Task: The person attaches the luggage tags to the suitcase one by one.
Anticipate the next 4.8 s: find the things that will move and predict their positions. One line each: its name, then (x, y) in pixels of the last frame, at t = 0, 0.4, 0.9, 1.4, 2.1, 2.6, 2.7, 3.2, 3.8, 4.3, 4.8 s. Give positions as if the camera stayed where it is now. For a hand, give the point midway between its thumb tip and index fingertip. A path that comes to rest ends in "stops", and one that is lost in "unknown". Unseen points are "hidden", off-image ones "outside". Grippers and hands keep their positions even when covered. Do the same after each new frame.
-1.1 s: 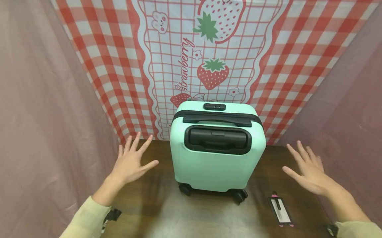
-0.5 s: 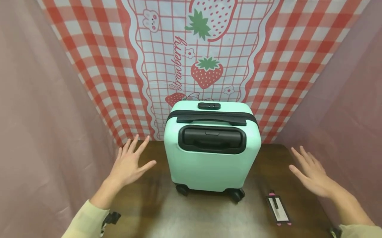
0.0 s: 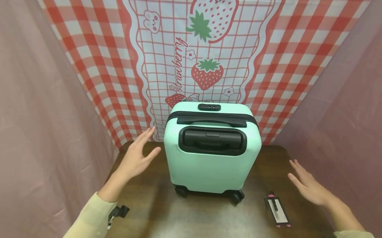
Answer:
pink luggage tag with black strap: (277, 211) (277, 211) (277, 211) (277, 211) (277, 212) (280, 212) (281, 212) (278, 213) (276, 206) (282, 185) (289, 158)
left hand: (162, 137) (176, 128) stops
right hand: (293, 166) (286, 180) (282, 188) (277, 193) (278, 197) (280, 197) (279, 197) (278, 198) (277, 191) (285, 173) (294, 150)

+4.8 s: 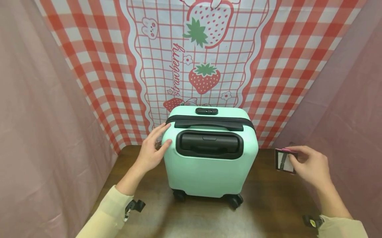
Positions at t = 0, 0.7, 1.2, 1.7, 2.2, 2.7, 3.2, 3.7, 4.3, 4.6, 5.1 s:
pink luggage tag with black strap: (285, 161) (283, 143) (279, 135) (271, 134) (253, 143) (231, 150) (224, 155) (219, 152) (217, 152) (214, 150) (223, 150)
left hand: (175, 132) (176, 132) (176, 132) (178, 133) (204, 136) (230, 142) (224, 142) (218, 140) (216, 138) (215, 136) (214, 134)
right hand: (291, 153) (291, 132) (289, 124) (280, 123) (263, 129) (239, 137) (230, 142) (232, 143) (229, 151) (228, 151) (234, 145)

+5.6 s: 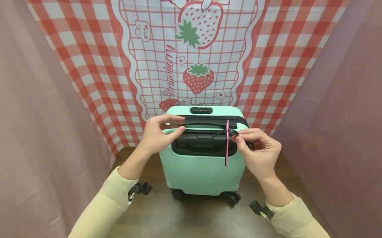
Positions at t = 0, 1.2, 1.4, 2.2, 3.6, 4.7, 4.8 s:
pink luggage tag with black strap: (227, 143) (226, 133) (224, 137) (222, 144) (211, 143) (206, 142) (206, 141)
right hand: (241, 136) (241, 124) (236, 126) (227, 136) (212, 129) (207, 129) (207, 129)

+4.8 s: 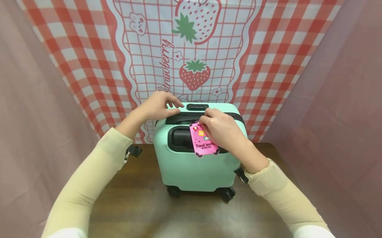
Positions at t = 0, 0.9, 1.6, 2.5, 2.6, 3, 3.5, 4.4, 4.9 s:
left hand: (185, 110) (189, 116) (192, 106) (196, 106) (197, 107) (197, 109) (198, 113) (200, 114) (201, 111)
right hand: (204, 126) (205, 125) (203, 121) (202, 114) (201, 112) (200, 107) (200, 111) stops

